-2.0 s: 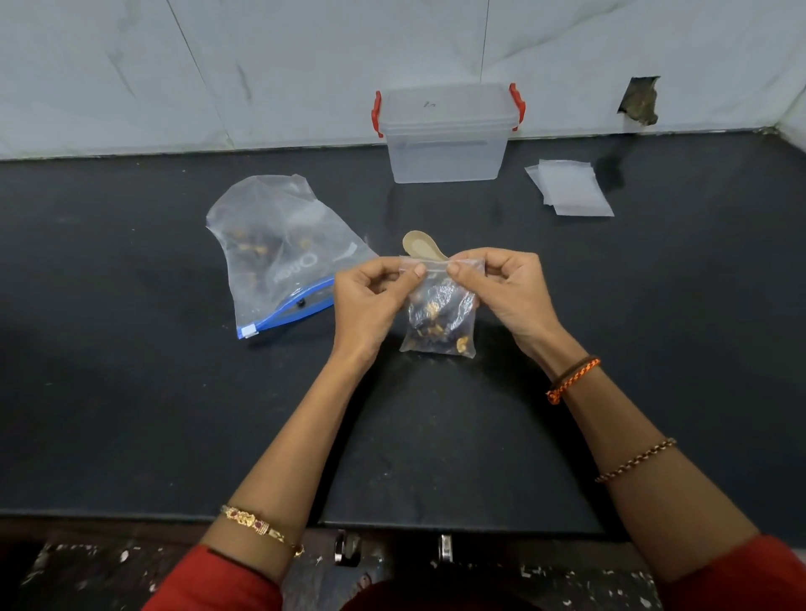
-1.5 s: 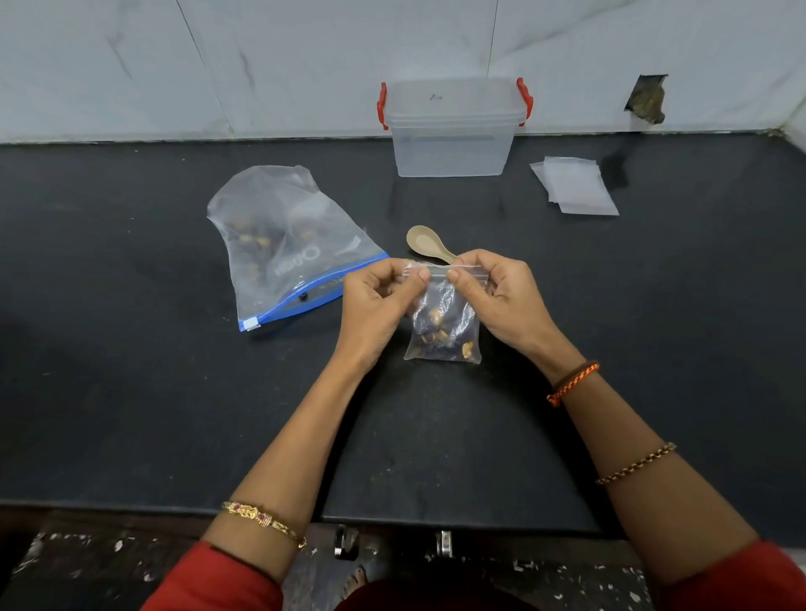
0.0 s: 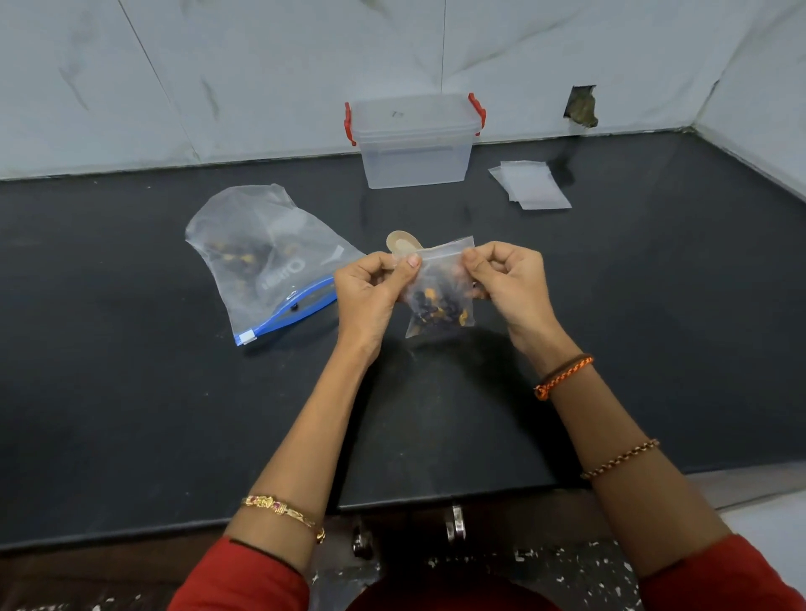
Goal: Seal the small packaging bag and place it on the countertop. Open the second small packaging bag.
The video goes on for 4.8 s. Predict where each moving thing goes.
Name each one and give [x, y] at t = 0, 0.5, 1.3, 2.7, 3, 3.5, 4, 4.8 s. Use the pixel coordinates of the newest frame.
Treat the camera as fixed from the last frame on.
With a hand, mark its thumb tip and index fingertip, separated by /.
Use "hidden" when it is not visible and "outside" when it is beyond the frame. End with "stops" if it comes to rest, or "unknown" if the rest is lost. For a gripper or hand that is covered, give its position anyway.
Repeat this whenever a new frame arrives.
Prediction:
small clear zip bag: [440, 289] [258, 304] [125, 360] hidden hidden hidden [93, 366] [93, 366]
small clear zip bag: [534, 185] [534, 185] [534, 185] [534, 185] [528, 185] [551, 166] [506, 190] [431, 234]
left hand: [413, 259]/[416, 274] [223, 260]/[234, 265] [72, 322]/[81, 321] [534, 189]/[521, 173] [528, 192]/[512, 179] [531, 178]/[508, 166] [493, 173]/[489, 185] [486, 260]/[427, 193]
right hand: [462, 251]/[459, 267] [277, 272]/[287, 282] [127, 325]/[147, 333] [547, 170]/[550, 167] [536, 178]/[544, 169] [575, 144]/[575, 142] [541, 157]/[536, 153] [447, 245]/[448, 231]

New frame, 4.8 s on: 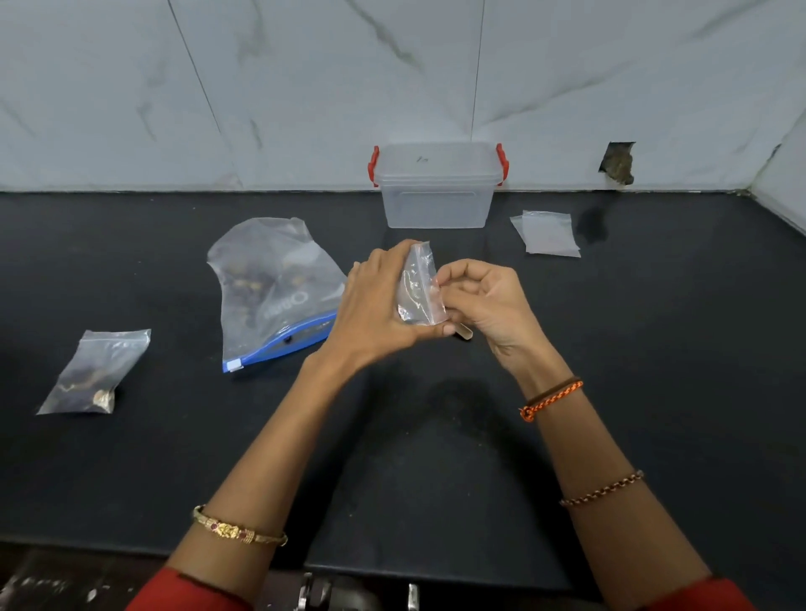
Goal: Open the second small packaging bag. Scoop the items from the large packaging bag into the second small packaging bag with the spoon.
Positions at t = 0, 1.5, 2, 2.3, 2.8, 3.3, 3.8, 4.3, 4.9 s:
small clear zip bag: [418, 287] [400, 296] [339, 303] [289, 322] [261, 284] [182, 307] [194, 291] [246, 315] [247, 318]
beige spoon: [462, 331] [462, 331] [432, 307] [438, 289] [336, 304] [293, 302] [267, 315] [319, 320] [346, 330]
large clear bag with blue zipper: [275, 290] [275, 290] [275, 290] [275, 290] [287, 264] [280, 280] stops
left hand: [464, 324]/[423, 245] [447, 334]/[427, 300] [367, 322]/[341, 281] [296, 330]/[282, 296] [280, 286]/[266, 277] [212, 274]/[203, 281] [232, 275]/[232, 277] [282, 324]/[260, 306] [272, 325]/[254, 309]
right hand: [435, 300]/[433, 288] [406, 282]/[390, 281] [446, 313]/[461, 310] [451, 303]/[455, 314] [354, 316]/[365, 320] [296, 305]/[311, 320] [282, 315]/[284, 325] [353, 296]/[351, 309] [388, 304]/[382, 310]

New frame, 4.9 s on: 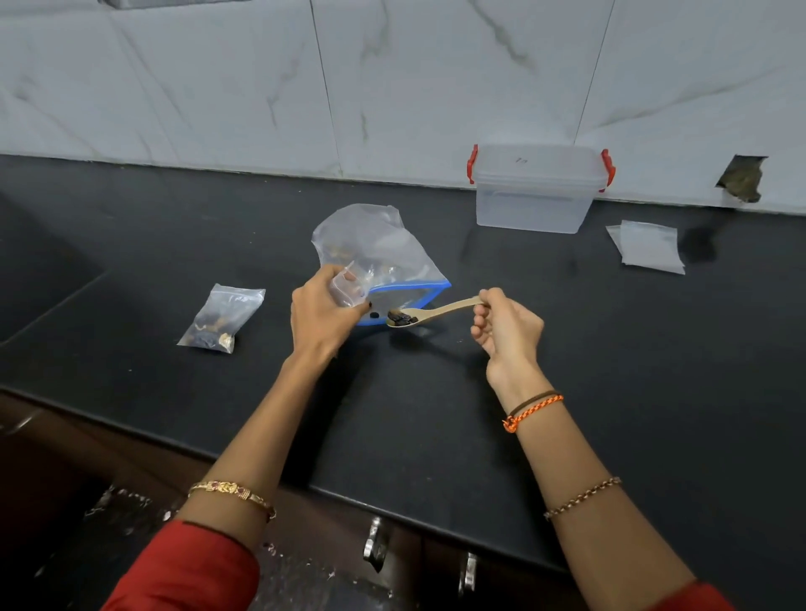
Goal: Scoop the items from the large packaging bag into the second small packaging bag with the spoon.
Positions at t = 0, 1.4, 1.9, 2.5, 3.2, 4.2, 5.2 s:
small clear zip bag: [350, 289] [357, 301] [348, 299] [318, 272] [298, 277] [326, 281] [382, 319]
beige spoon: [437, 311] [414, 272] [438, 311] [370, 284] [341, 299] [418, 296] [433, 302]
large clear bag with blue zipper: [378, 258] [378, 258] [378, 258] [368, 253] [358, 261] [366, 258] [363, 266]
left hand: [371, 298]/[355, 283] [376, 314]/[360, 285] [351, 290]/[343, 280] [352, 271]/[337, 254] [332, 279]/[321, 261] [355, 279]/[343, 265] [391, 317]/[388, 287]
right hand: [479, 293]/[475, 298] [468, 241]/[457, 250] [486, 300]/[477, 305] [379, 283]/[381, 294] [358, 300]/[353, 309] [445, 294]/[440, 302] [472, 282]/[482, 291]

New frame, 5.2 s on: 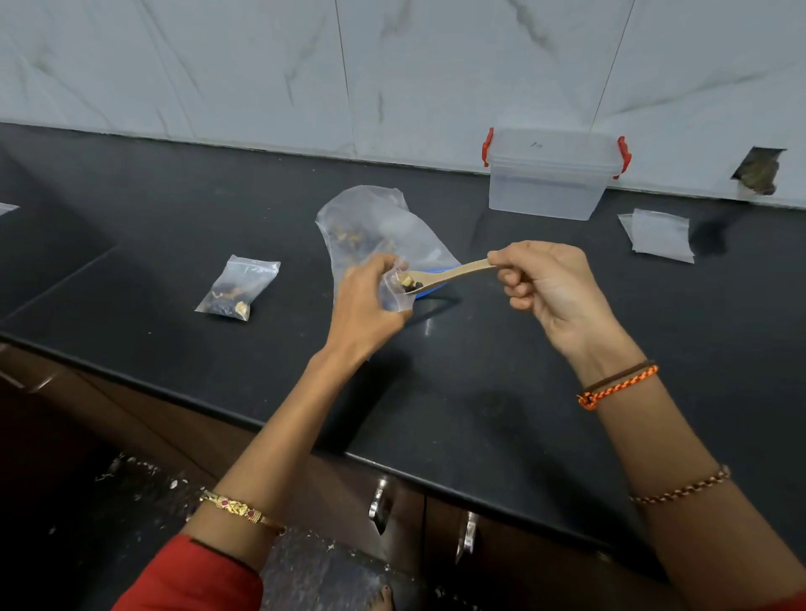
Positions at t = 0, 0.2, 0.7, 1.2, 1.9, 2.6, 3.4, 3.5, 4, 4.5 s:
small clear zip bag: [394, 292] [406, 292] [379, 283] [373, 283] [322, 245] [318, 244] [314, 242] [308, 239] [311, 238] [341, 246]
beige spoon: [447, 273] [434, 278] [420, 264] [459, 289] [396, 255] [367, 265] [381, 263] [358, 271] [372, 262] [427, 268]
large clear bag with blue zipper: [378, 239] [378, 239] [378, 239] [378, 239] [373, 223] [370, 228] [364, 228] [363, 227] [364, 228] [378, 231]
left hand: [404, 290]/[402, 261] [421, 297]/[417, 267] [397, 291]/[393, 265] [362, 287]/[364, 260] [354, 239]/[339, 232] [348, 242]/[336, 226] [343, 242]/[330, 225] [337, 239]/[325, 225] [344, 241]/[330, 222] [375, 243]/[360, 230]
right hand: [485, 256]/[495, 264] [453, 261]/[452, 268] [456, 256]/[455, 257] [505, 288]/[504, 294] [400, 252]/[406, 260] [386, 265]/[380, 270] [383, 264]/[389, 269] [368, 270]/[371, 282] [387, 261]/[380, 267] [450, 269]/[444, 277]

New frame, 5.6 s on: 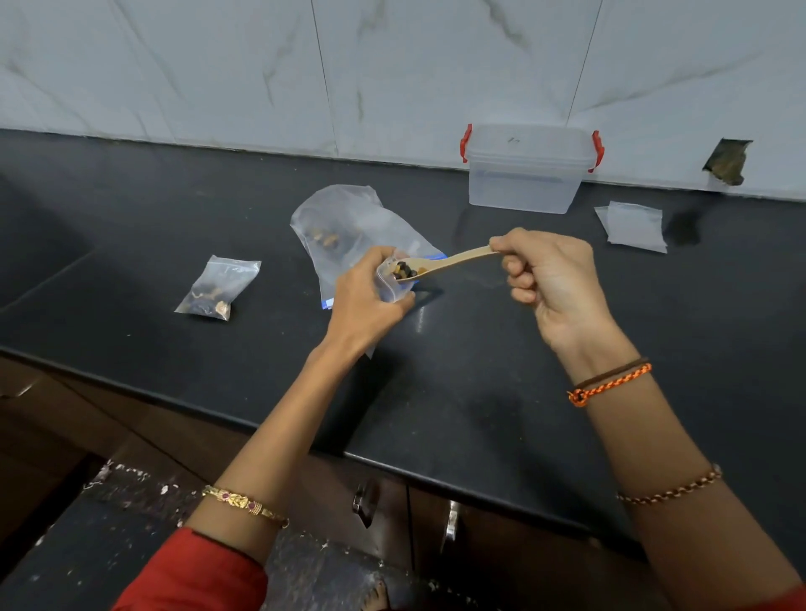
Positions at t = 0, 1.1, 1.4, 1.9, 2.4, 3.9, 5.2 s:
small clear zip bag: [392, 282] [352, 266] [354, 273] [314, 247] [297, 253] [330, 265] [397, 260]
beige spoon: [446, 262] [447, 260] [442, 286] [370, 284] [365, 263] [436, 271] [501, 262]
left hand: [414, 289]/[406, 258] [381, 273]/[356, 246] [353, 275]/[345, 253] [342, 248]/[330, 232] [329, 251]/[316, 234] [351, 271]/[346, 244] [423, 272]/[413, 231]
right hand: [491, 242]/[496, 247] [491, 251]/[489, 261] [475, 280]/[469, 285] [376, 291]/[378, 302] [363, 272]/[367, 274] [478, 270]/[482, 272] [542, 266]/[531, 274]

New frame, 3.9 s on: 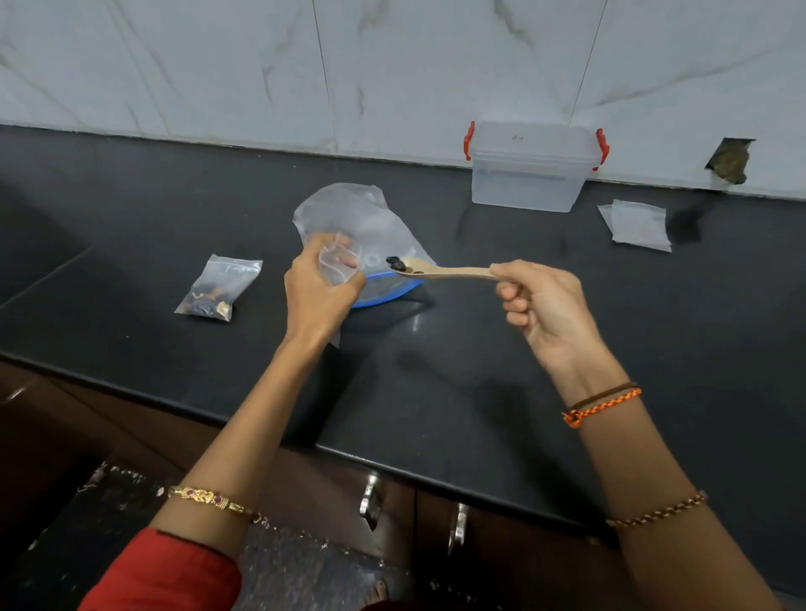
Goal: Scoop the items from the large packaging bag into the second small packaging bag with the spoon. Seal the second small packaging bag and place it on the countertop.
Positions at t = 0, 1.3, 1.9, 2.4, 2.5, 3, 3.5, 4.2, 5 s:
small clear zip bag: [336, 265] [404, 260] [435, 260] [475, 283] [473, 286] [494, 307] [494, 320] [496, 323] [489, 322]
beige spoon: [445, 271] [508, 262] [507, 281] [490, 268] stops
left hand: [357, 271]/[352, 243] [431, 271]/[421, 230] [460, 264]/[450, 219] [512, 232]/[476, 220] [473, 221]/[458, 218] [477, 260]/[484, 261] [486, 283]/[488, 273] [497, 281]/[499, 280] [491, 281]/[493, 278]
right hand: [488, 270]/[493, 272] [550, 265]/[539, 274] [545, 290]/[561, 265] [471, 322]/[473, 280] [474, 317]/[486, 275] [518, 282]/[510, 278] [504, 285]/[501, 272] [503, 283]/[496, 284] [505, 291]/[501, 289]

